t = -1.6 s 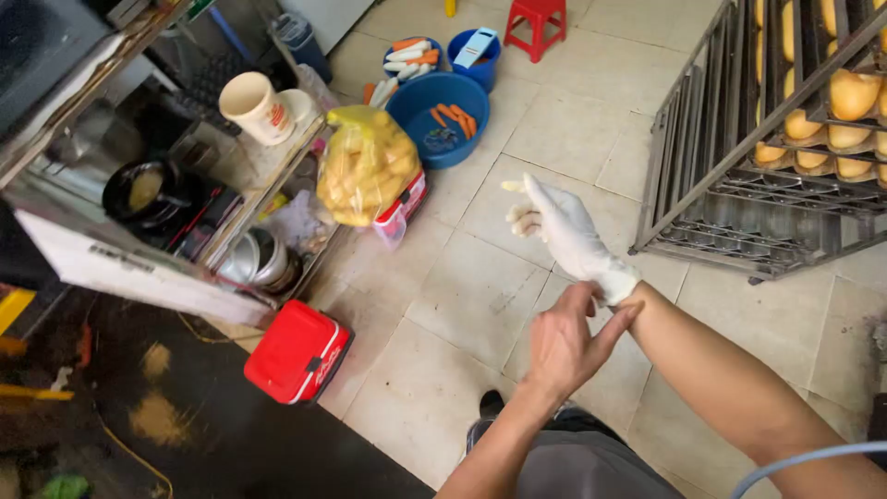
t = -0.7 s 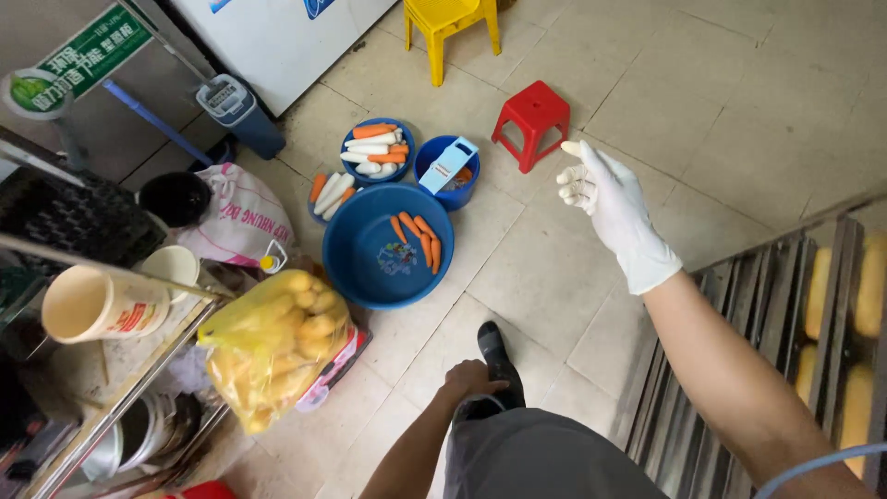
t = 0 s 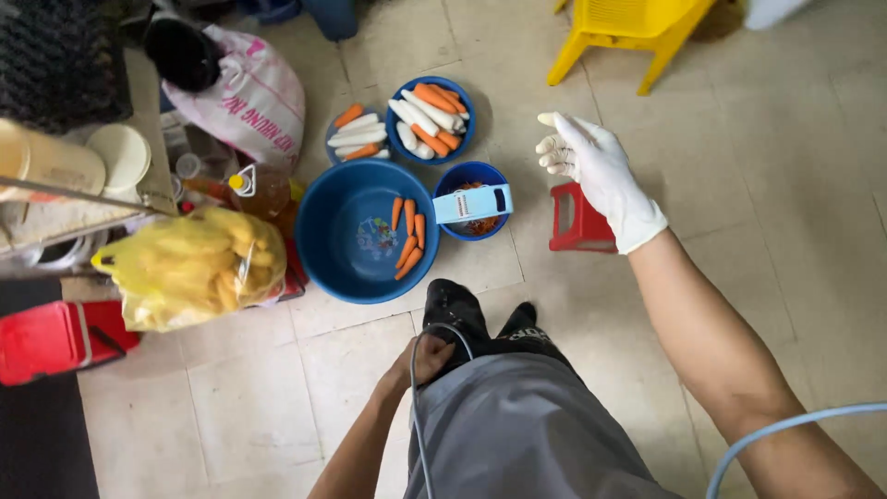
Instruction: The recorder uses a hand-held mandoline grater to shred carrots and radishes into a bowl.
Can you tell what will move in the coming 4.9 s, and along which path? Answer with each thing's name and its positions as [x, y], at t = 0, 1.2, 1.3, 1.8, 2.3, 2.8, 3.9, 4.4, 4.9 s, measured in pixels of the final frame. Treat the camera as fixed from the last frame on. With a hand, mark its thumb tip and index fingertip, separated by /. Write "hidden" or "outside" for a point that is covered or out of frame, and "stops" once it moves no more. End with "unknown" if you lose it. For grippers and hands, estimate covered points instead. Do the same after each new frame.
peeled white radish: [358, 139] [358, 139] [358, 139] [362, 144] [435, 137] [506, 195] [502, 205] [492, 209] [494, 213]
right hand: [562, 121]/[545, 122] [421, 111]/[421, 113] [417, 121]/[416, 120] [384, 149]/[368, 134] [432, 130]/[427, 129] [527, 186]/[496, 171] [516, 197]/[499, 202] [511, 201]/[491, 198] [505, 203]/[485, 206]

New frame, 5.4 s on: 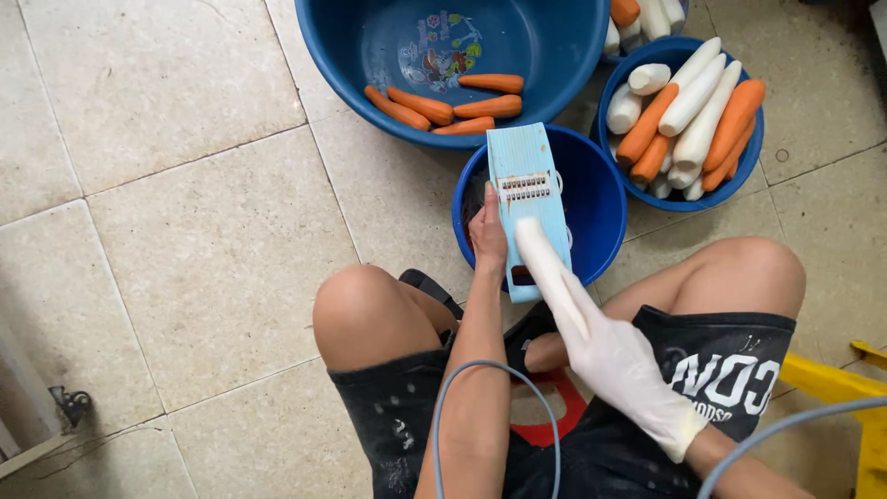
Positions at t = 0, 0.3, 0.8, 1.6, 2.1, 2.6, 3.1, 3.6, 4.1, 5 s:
peeled white radish: [550, 277] [523, 124] [532, 128] [534, 216] [542, 216] [546, 232] [547, 247] [556, 261] [557, 272] [550, 200]
right hand: [576, 312]/[551, 259] [533, 166]/[540, 125] [541, 172]/[538, 130] [547, 254]/[546, 203] [558, 251]/[546, 204] [561, 266]/[559, 215] [563, 283]/[548, 231] [575, 289]/[551, 238] [579, 302]/[551, 244] [563, 228]/[550, 185]

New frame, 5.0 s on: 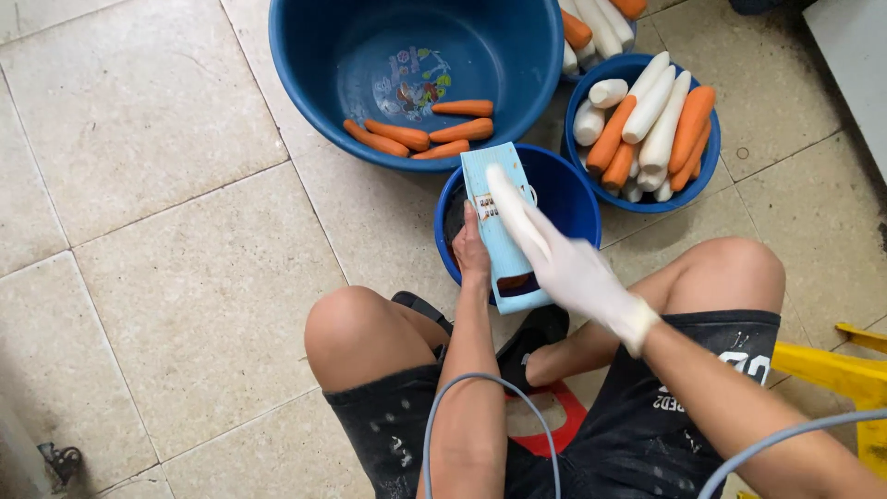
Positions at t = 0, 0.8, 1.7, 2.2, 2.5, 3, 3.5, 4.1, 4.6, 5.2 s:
peeled white radish: [517, 216] [506, 204] [535, 276] [527, 216] [586, 247] [603, 245] [649, 372] [590, 299] [702, 172] [698, 138]
small thin piece of white radish: hidden hidden hidden hidden hidden hidden hidden [632, 231] outside outside
left hand: [467, 206]/[492, 213] [467, 205]/[492, 215] [471, 205]/[497, 211] [473, 200]/[499, 211] [469, 200]/[493, 203] [534, 212]/[532, 207] [666, 320]/[621, 265] [595, 242]/[577, 241] [690, 134]/[660, 153] [715, 140]/[677, 118]
right hand: [531, 241]/[516, 202] [522, 229]/[511, 196] [543, 284]/[527, 246] [534, 224]/[531, 203] [600, 250]/[562, 248] [576, 257]/[566, 213] [753, 284]/[806, 224] [647, 205]/[619, 219] outside outside

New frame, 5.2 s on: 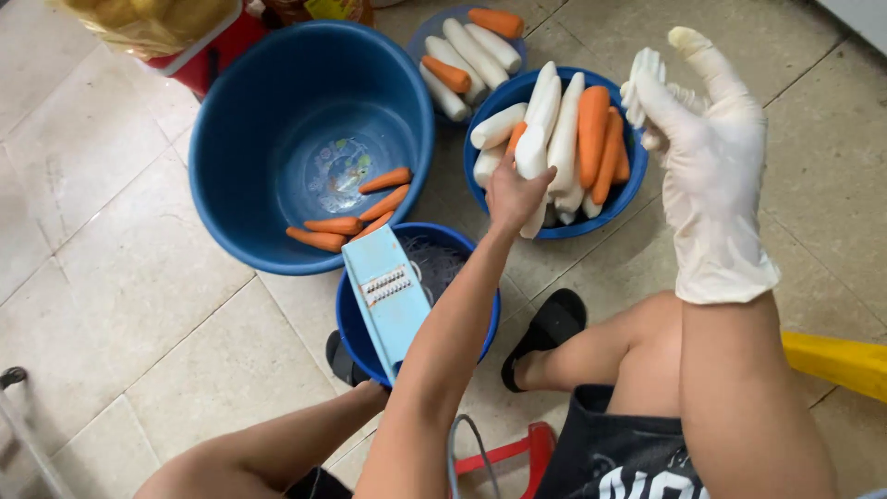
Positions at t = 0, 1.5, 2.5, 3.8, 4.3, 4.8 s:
peeled white radish: [532, 177] [447, 211] stops
small thin piece of white radish: [646, 75] [355, 286] [353, 278] [366, 307] [373, 303] [380, 297]
left hand: [554, 171]/[522, 155] [365, 305]/[389, 304] stops
right hand: [635, 77]/[644, 48] [349, 290]/[365, 292] [346, 282]/[362, 286] [356, 304]/[373, 298] [363, 303]/[382, 305] [370, 297]/[389, 298]

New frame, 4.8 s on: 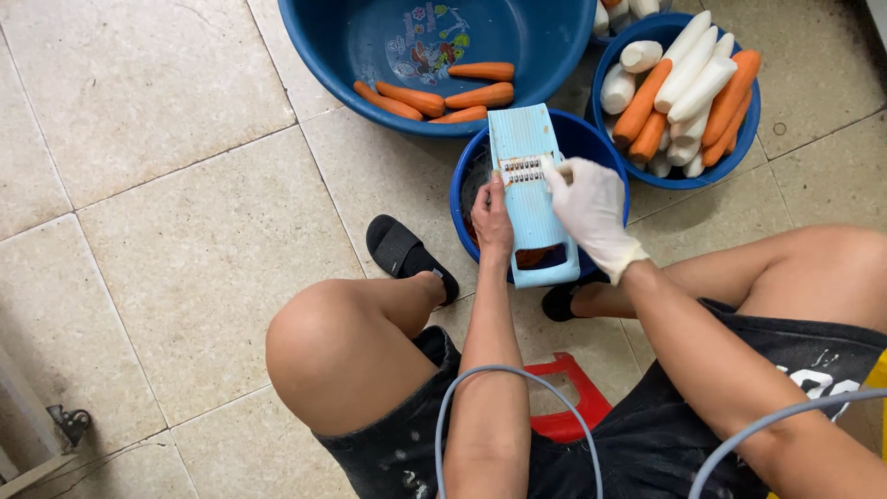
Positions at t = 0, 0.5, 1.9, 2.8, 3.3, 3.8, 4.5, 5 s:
peeled white radish: [703, 89] [703, 89] hidden [593, 262] [568, 251] [553, 207] [534, 78] [535, 74]

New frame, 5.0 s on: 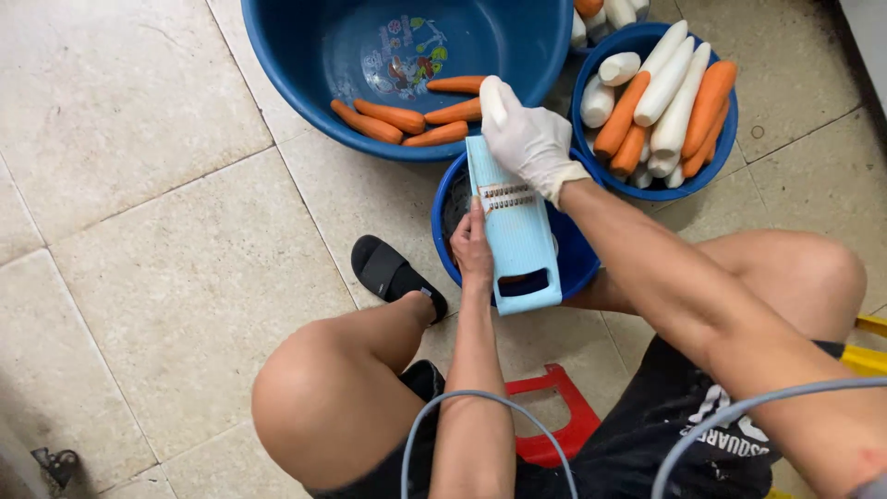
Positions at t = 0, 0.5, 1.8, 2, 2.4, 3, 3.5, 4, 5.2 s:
peeled white radish: [496, 111] [496, 109] [514, 207] [502, 123] [500, 121] [503, 148] [524, 246] [517, 210] [525, 240]
right hand: [497, 130]/[499, 94] [499, 130]/[504, 91] [516, 223]/[513, 179] [501, 139]/[502, 106] [496, 144]/[506, 100] [503, 167]/[498, 121] [521, 271]/[532, 229] [516, 220]/[513, 176] [516, 266]/[527, 217]

